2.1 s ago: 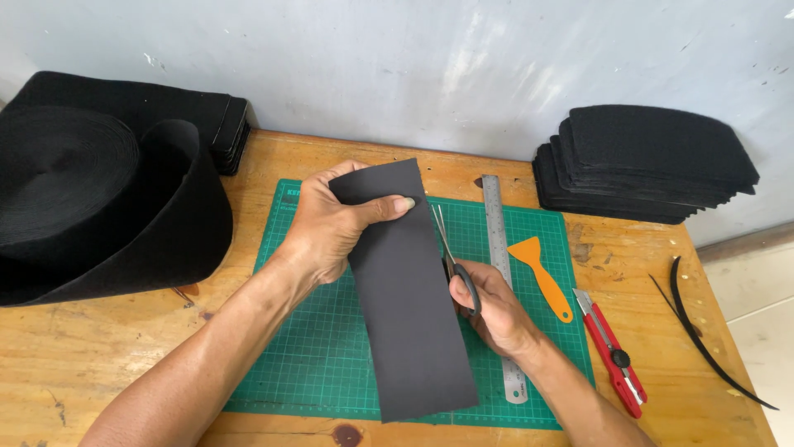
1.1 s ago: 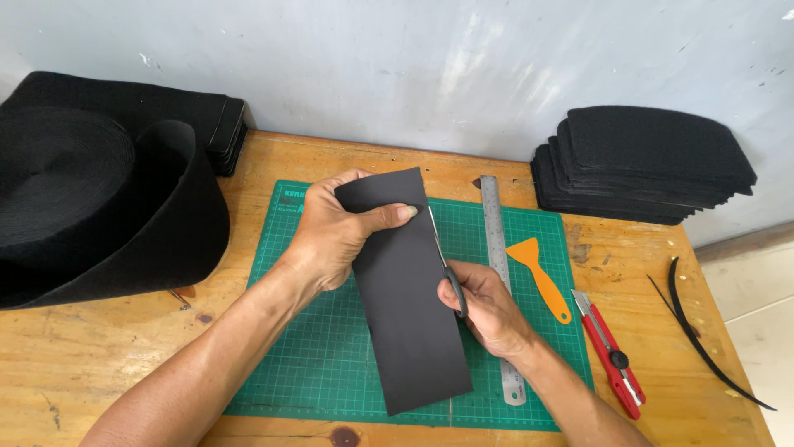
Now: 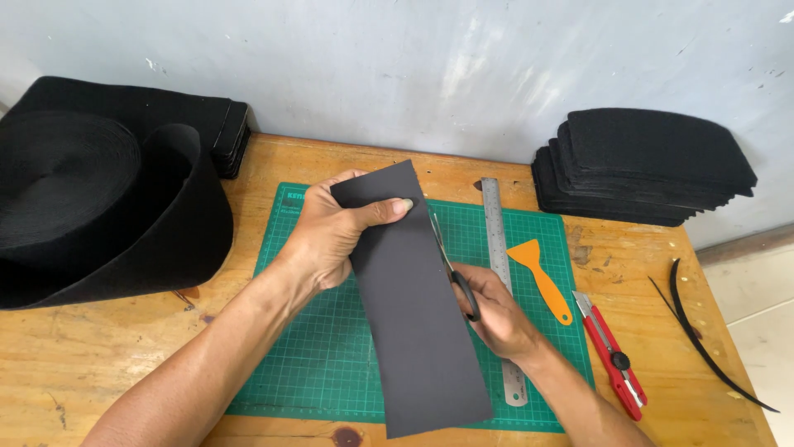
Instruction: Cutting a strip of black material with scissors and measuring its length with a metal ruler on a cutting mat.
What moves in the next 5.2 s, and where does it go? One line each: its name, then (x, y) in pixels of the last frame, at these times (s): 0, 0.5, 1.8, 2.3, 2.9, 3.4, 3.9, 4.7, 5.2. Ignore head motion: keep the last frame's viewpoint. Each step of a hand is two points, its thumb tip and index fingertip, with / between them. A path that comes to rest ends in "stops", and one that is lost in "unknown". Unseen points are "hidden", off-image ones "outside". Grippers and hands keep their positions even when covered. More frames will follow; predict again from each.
black material strip: (411, 298) (413, 303) (413, 309) (419, 312) (407, 309) (414, 314) (418, 318) stops
left hand: (415, 205)/(396, 192) (425, 218)/(404, 203) (426, 218)/(408, 211) (427, 225)/(410, 216) (416, 211)/(405, 200) (423, 212)/(411, 204) (425, 218)/(414, 210) (425, 223)/(413, 218) (427, 227)/(415, 221)

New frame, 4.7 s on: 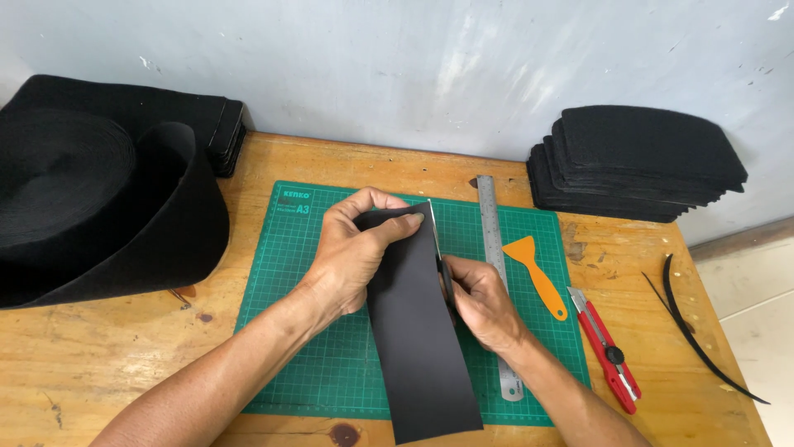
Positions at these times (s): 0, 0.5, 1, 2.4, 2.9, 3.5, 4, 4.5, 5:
black material strip: (413, 318) (414, 320) (404, 317) (350, 316) (346, 318) (341, 317) (338, 317) (337, 311) (352, 309)
black-handled scissors: (439, 257) (440, 256) (450, 253) (437, 269) (436, 270) (434, 275) (435, 273) (437, 272) (454, 253)
left hand: (421, 221)/(409, 216) (423, 224)/(411, 218) (419, 226)/(410, 215) (406, 233)/(396, 200) (401, 234)/(391, 201) (398, 237)/(389, 205) (397, 238)/(388, 206) (396, 231)/(389, 199) (395, 224)/(386, 196)
right hand: (426, 269)/(435, 297) (429, 272)/(437, 299) (439, 267)/(445, 294) (430, 289)/(439, 307) (428, 290)/(444, 308) (427, 293)/(441, 312) (429, 290)/(447, 312) (430, 288)/(448, 312) (449, 265)/(451, 298)

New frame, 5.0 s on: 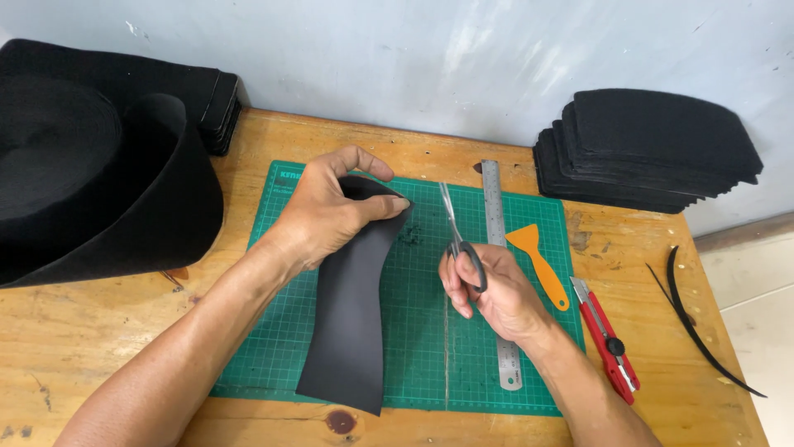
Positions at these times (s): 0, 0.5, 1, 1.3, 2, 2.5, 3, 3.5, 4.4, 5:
black material strip: (350, 296) (405, 277) (394, 180) (435, 327) (324, 242) (344, 256) (348, 246) (342, 249) (345, 249) (347, 254)
black-handled scissors: (458, 240) (445, 237) (495, 211) (509, 202) (550, 195) (527, 202) (449, 252) (443, 255) stops
left hand: (397, 208)/(388, 178) (404, 172)/(386, 154) (442, 216)/(428, 188) (405, 270)/(469, 236) (336, 147)/(341, 131) (391, 200)/(357, 185) (393, 191)/(344, 169) (392, 196)/(349, 173) (393, 195)/(351, 172) (396, 202)/(353, 179)
right hand: (452, 252)/(453, 286) (428, 269)/(450, 247) (471, 235)/(496, 219) (497, 232)/(516, 213) (526, 220)/(519, 213) (515, 224)/(494, 234) (447, 275)/(442, 289) (444, 285)/(449, 298) (446, 283)/(439, 292) (444, 289)/(437, 297)

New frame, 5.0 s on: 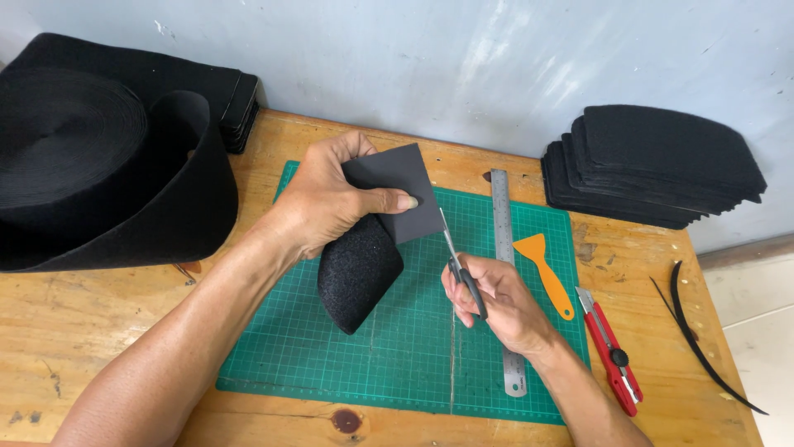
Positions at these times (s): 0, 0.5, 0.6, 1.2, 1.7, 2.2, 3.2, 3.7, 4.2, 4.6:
black material strip: (362, 253) (363, 257) (365, 259) (369, 264) (372, 265) (377, 267) (383, 272) stops
left hand: (412, 204)/(371, 180) (414, 208)/(376, 184) (414, 211)/(375, 186) (422, 220)/(391, 190) (429, 223)/(410, 201) (432, 219)/(418, 205) (435, 224)/(423, 211) stops
right hand: (456, 292)/(448, 300) (454, 290)/(448, 299) (451, 291)/(456, 304) (450, 286)/(453, 302) (446, 282)/(453, 300) (448, 280)/(456, 299) (450, 279)/(456, 298) (448, 276)/(456, 298) stops

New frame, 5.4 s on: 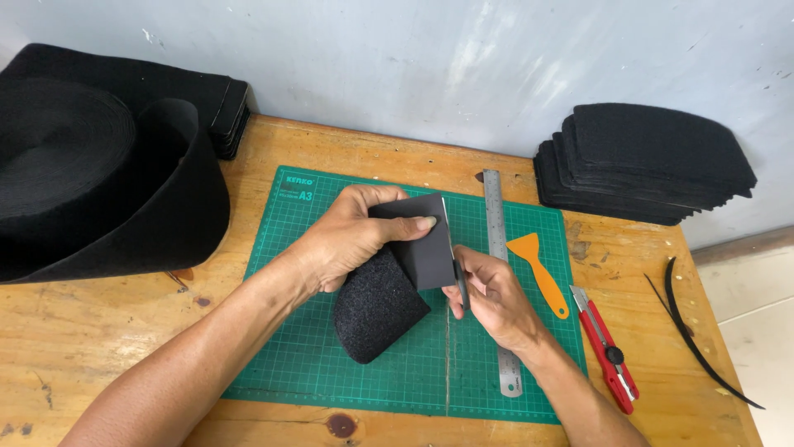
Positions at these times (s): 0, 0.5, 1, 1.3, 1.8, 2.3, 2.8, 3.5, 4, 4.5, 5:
black material strip: (382, 284) (355, 294) (315, 292) (309, 295) (309, 294) (312, 294) (338, 303) (356, 308) (393, 279) (422, 208) (418, 216)
black-handled scissors: (454, 258) (459, 256) (425, 280) (418, 283) (415, 286) (415, 285) (426, 245) (451, 232) (481, 221) (559, 189) (534, 189)
left hand: (432, 229)/(422, 228) (418, 241)/(421, 236) (400, 251)/(405, 244) (395, 252)/(405, 243) (392, 252)/(404, 243) (394, 251)/(405, 241) (425, 283)/(415, 240) (416, 209)/(379, 243) (396, 260)/(411, 245) (354, 151)/(358, 144) (347, 174)/(355, 139)
right hand: (441, 278)/(450, 297) (454, 276)/(461, 294) (440, 306)/(459, 313) (438, 313)/(459, 317) (434, 312)/(458, 320) (433, 309)/(457, 319) (447, 277)/(476, 253) (447, 267)/(471, 242) (468, 251)/(499, 224) (537, 221)/(591, 208) (522, 221)/(564, 203)

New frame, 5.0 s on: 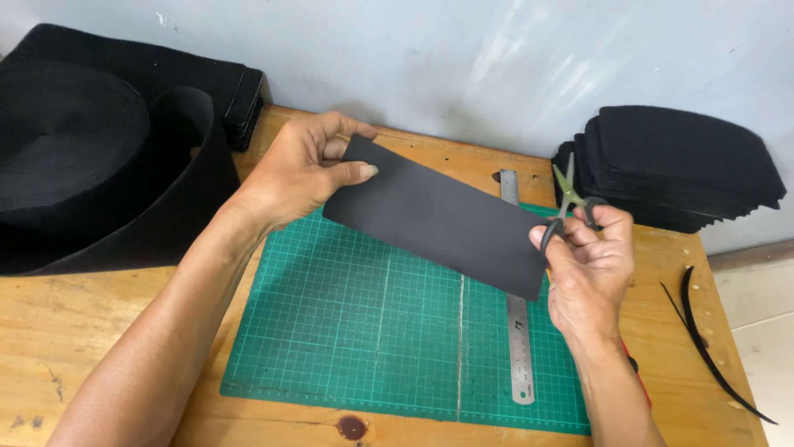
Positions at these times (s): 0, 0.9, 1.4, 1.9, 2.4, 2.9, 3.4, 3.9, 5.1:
black material strip: (439, 219) (416, 219) (389, 243) (406, 233) (394, 272) (398, 269) (406, 260) (440, 269) (421, 255)
black-handled scissors: (568, 199) (511, 221) (612, 257) (616, 269) (635, 279) stops
metal ruler: (517, 304) (517, 304) (517, 304) (517, 304) (531, 280) (526, 279) (523, 280) (558, 259) (430, 276)
left hand: (366, 172)/(374, 135) (357, 183)/(348, 146) (379, 186)/(385, 162) (391, 195)/(379, 164) (408, 235)/(431, 194) (417, 236)/(433, 197) (428, 282)/(441, 248) (461, 290)/(472, 256) (340, 266)/(349, 262)
right hand: (542, 226)/(587, 209) (498, 253)/(523, 229) (604, 278)/(626, 283) (614, 304)/(622, 299) (526, 276)/(536, 279) (524, 294)/(531, 259) (522, 295)/(516, 290) (550, 266)/(547, 275) (504, 271)/(492, 264)

